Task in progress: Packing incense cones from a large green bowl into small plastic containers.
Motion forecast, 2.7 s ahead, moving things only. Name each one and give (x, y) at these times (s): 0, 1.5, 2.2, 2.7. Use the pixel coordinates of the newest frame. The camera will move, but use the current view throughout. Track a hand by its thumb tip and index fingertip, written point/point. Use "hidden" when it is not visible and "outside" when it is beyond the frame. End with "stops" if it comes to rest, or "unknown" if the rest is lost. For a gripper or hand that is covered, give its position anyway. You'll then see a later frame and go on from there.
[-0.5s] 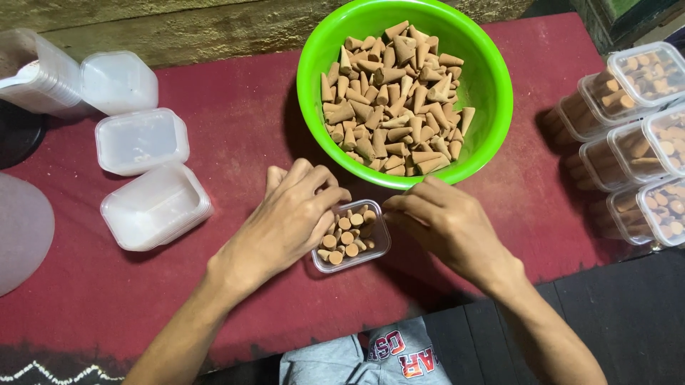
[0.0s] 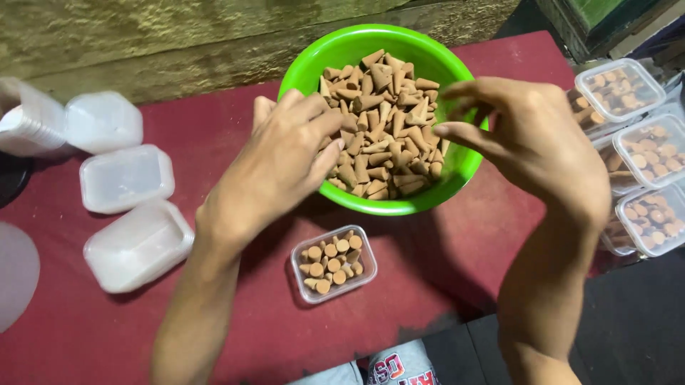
small bunch of brown incense cones: hidden hidden (387, 129) (402, 110)
left hand: (341, 144)/(349, 132) (345, 127)/(345, 122) (356, 184)/(364, 121) (373, 176)/(365, 110)
right hand: (436, 137)/(439, 101) (407, 158)/(384, 127) (407, 139)/(405, 133) (395, 119)/(394, 113)

